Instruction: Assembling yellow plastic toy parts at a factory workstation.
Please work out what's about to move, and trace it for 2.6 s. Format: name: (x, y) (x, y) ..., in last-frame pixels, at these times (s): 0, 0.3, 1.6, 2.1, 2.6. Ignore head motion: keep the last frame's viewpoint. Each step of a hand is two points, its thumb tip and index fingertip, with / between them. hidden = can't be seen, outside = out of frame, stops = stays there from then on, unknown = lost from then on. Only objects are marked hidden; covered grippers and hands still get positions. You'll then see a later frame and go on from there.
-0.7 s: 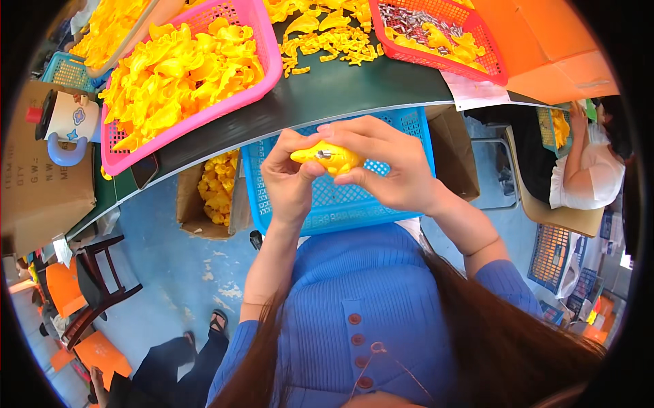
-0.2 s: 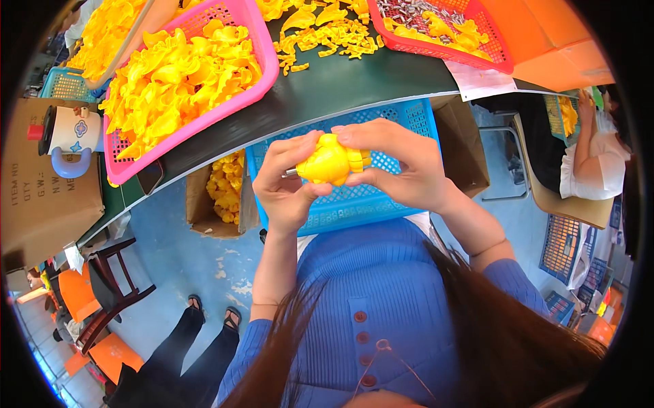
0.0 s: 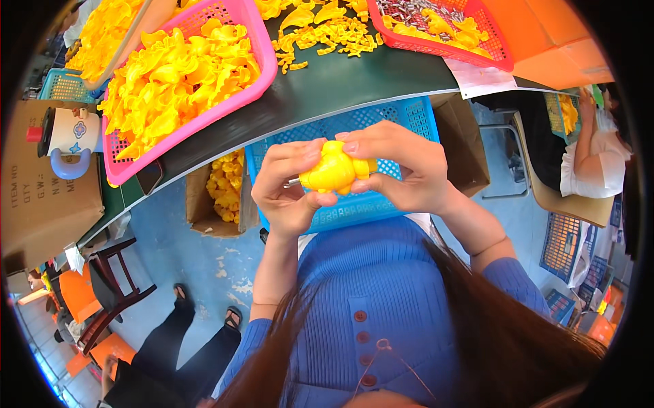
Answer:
yellow plastic toy figure: (335, 168) (330, 144) (342, 143) (341, 145) (349, 164)
left hand: (338, 205)/(314, 156) (322, 163)/(296, 127) (353, 176)/(316, 121) (352, 177)/(317, 124) (354, 193)/(332, 136)
right hand: (356, 188)/(349, 154) (351, 176)/(353, 133) (364, 173)/(351, 117) (363, 175)/(350, 121) (377, 184)/(350, 143)

